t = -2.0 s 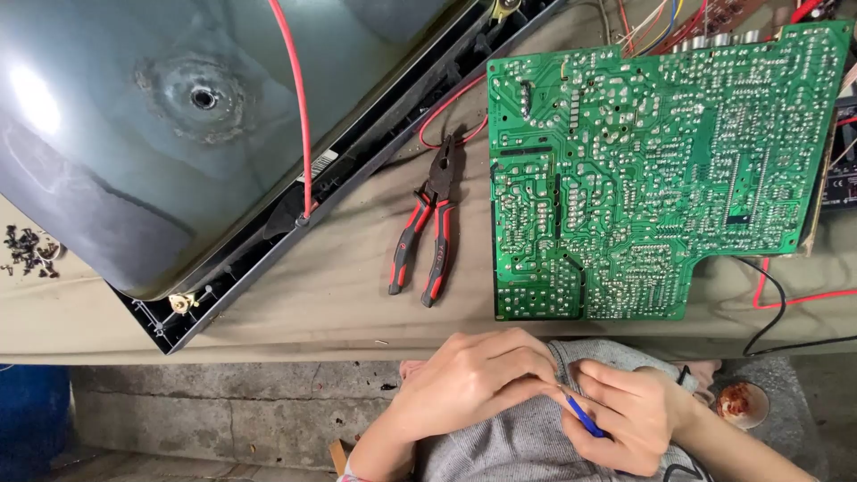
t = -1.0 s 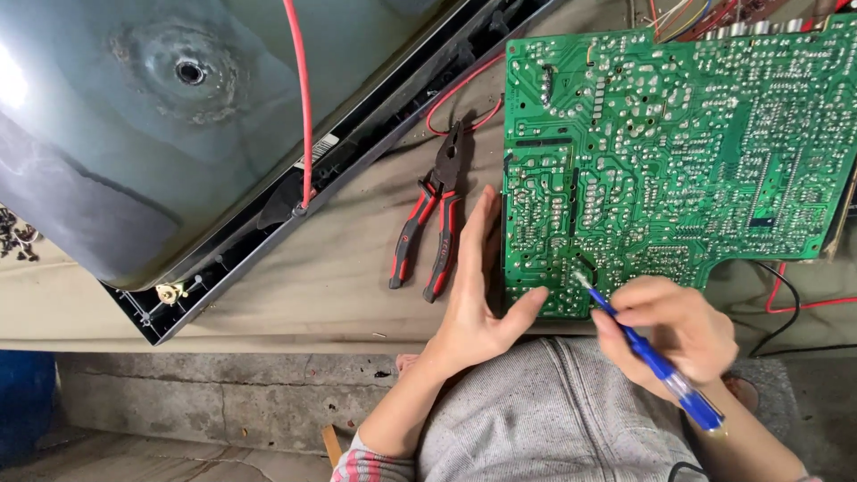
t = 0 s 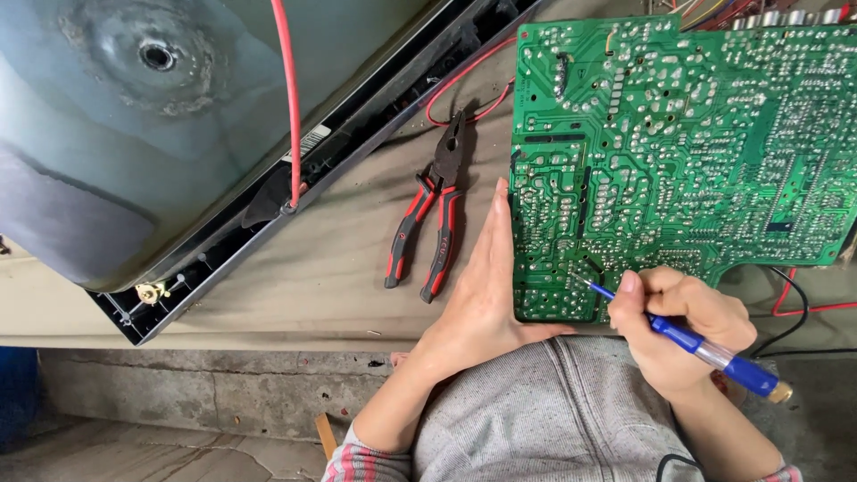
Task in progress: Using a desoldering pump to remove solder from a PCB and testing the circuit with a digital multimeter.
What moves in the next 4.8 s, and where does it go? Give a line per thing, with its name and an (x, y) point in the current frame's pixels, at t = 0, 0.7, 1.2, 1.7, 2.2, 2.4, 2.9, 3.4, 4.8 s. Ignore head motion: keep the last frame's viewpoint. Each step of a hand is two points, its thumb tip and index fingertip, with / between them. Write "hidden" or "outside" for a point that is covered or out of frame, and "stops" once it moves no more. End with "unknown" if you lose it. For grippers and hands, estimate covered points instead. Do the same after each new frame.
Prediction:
blue tester screwdriver: (683, 337) (686, 330) (685, 330) (681, 344) (676, 341) (676, 343) (688, 322) (679, 334) (673, 351)
right hand: (624, 274)/(659, 326) (620, 266)/(658, 318) (621, 262)/(662, 318) (626, 277)/(656, 327) (624, 273)/(652, 327) (622, 268)/(647, 320) (624, 254)/(658, 304) (624, 259)/(650, 319) (622, 284)/(652, 334)

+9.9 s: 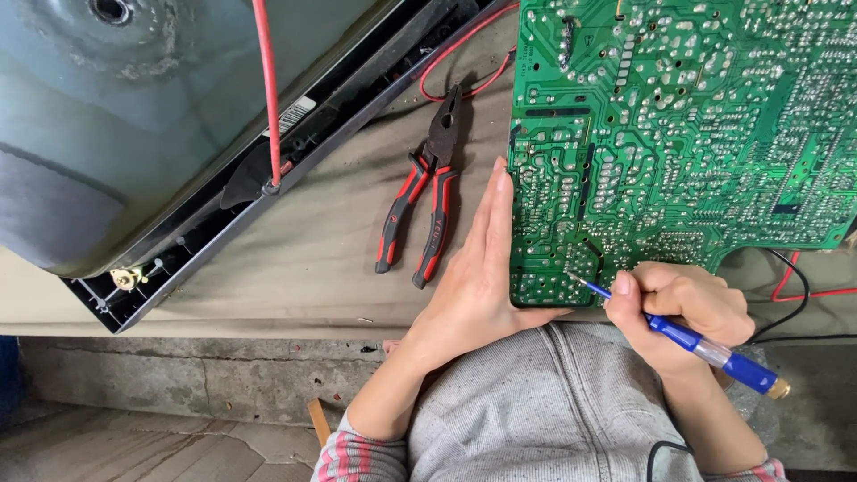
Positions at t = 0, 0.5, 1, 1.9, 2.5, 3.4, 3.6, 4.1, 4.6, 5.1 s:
blue tester screwdriver: (678, 333) (684, 333) (672, 328) (670, 328) (676, 324) (610, 344) (608, 339) (587, 339) (582, 336) (574, 333)
left hand: (572, 312)/(501, 178) (572, 311)/(501, 176) (575, 310)/(499, 177) (570, 312)/(499, 177) (569, 312)/(499, 177) (563, 318)/(492, 185) (564, 321)/(482, 182) (560, 313)/(484, 182) (568, 305)/(492, 175) (573, 294)/(499, 175)
right hand: (621, 270)/(659, 320) (633, 271)/(664, 322) (619, 267)/(646, 310) (622, 264)/(651, 305) (618, 250)/(650, 306) (557, 289)/(581, 306) (564, 280)/(569, 295) (555, 289)/(582, 311) (554, 291)/(574, 310) (551, 295)/(586, 322)

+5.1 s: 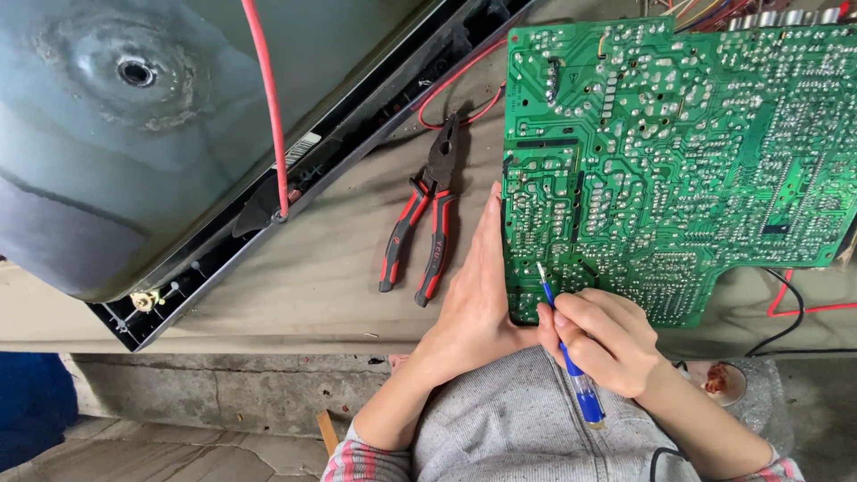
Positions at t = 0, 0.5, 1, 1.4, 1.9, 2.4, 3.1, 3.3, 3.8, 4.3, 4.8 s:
blue tester screwdriver: (568, 351) (589, 352) (575, 351) (571, 354) (580, 365) (584, 362) (595, 366) (591, 364) (590, 363) (590, 357) (596, 356)
green circuit board: (679, 165) (679, 165) (656, 171) (676, 171) (717, 176) (736, 175) (742, 173) (736, 172) (731, 171) (715, 169) (714, 170)
left hand: (566, 313)/(493, 201) (570, 330)/(489, 201) (556, 328)/(481, 204) (526, 343)/(488, 241) (550, 299)/(503, 200) (571, 294)/(514, 184) (579, 292)/(506, 183) (584, 295)/(503, 189) (609, 297)/(521, 190) (582, 294)/(527, 202) (582, 292)/(527, 209)
right hand: (546, 314)/(580, 340) (561, 312)/(578, 325) (545, 309)/(568, 323) (540, 311)/(572, 333) (553, 315)/(572, 338) (565, 316)/(579, 347) (583, 322)/(586, 355) (583, 325)/(582, 357) (574, 318)/(579, 351) stops

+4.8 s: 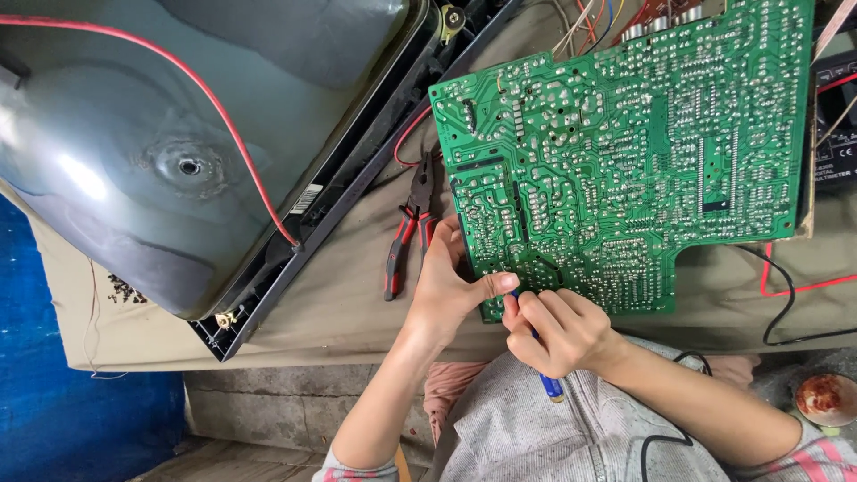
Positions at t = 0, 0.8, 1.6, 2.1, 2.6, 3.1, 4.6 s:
blue tester screwdriver: (534, 335) (538, 349) (533, 348) (535, 357) (515, 339) (511, 331) (515, 325)
green circuit board: (624, 162) (621, 165) (614, 164) (604, 169) (583, 172) (579, 171) (577, 164)
left hand: (521, 281)/(482, 219) (523, 292)/(478, 215) (518, 290)/(470, 213) (497, 304)/(461, 216) (487, 285)/(455, 212) (488, 285)/(451, 214) (487, 278)/(452, 210)
right hand: (513, 302)/(526, 330) (511, 306)/(534, 330) (501, 307)/(513, 309) (517, 329)/(525, 327) (503, 313)/(502, 314) (498, 308)/(498, 312) (503, 306)/(505, 306)

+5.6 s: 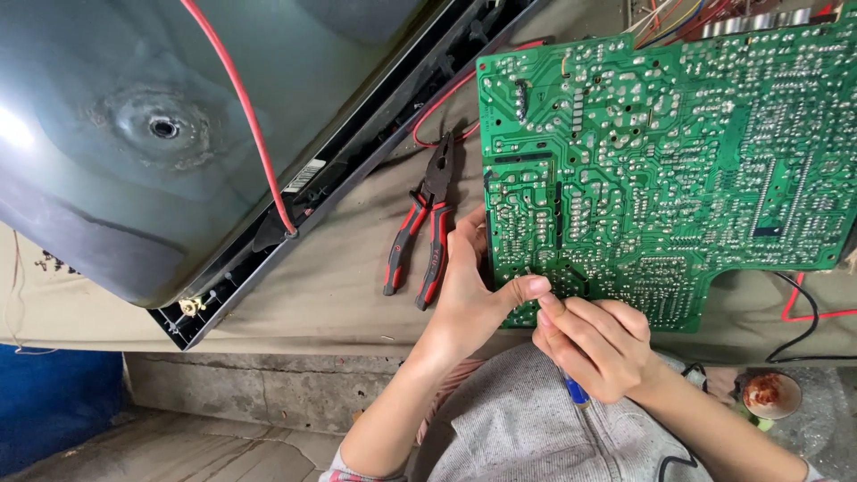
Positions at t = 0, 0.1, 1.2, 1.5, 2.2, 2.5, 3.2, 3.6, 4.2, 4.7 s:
blue tester screwdriver: (557, 341) (558, 342) (550, 356) (560, 358) (530, 354) (531, 351) (521, 338) (521, 342) (532, 343) (538, 340)
green circuit board: (666, 174) (667, 174) (639, 186) (633, 189) (636, 189) (628, 190) (626, 183) (630, 182) (644, 181) (663, 178)
left hand: (545, 278)/(491, 210) (546, 279)/(493, 211) (507, 303)/(477, 211) (510, 306)/(473, 215) (499, 296)/(473, 214) (519, 309)/(449, 195) (515, 292)/(463, 193) (514, 291)/(466, 193) (529, 288)/(469, 191) (545, 291)/(473, 186)
right hand: (544, 316)/(548, 321) (546, 316)/(549, 322) (532, 326)/(542, 330) (541, 323)/(551, 327) (517, 319)/(525, 328) (532, 312)/(531, 324) (517, 313)/(522, 317) (517, 317)/(521, 319) (526, 311)/(533, 315) (526, 311)/(533, 320)

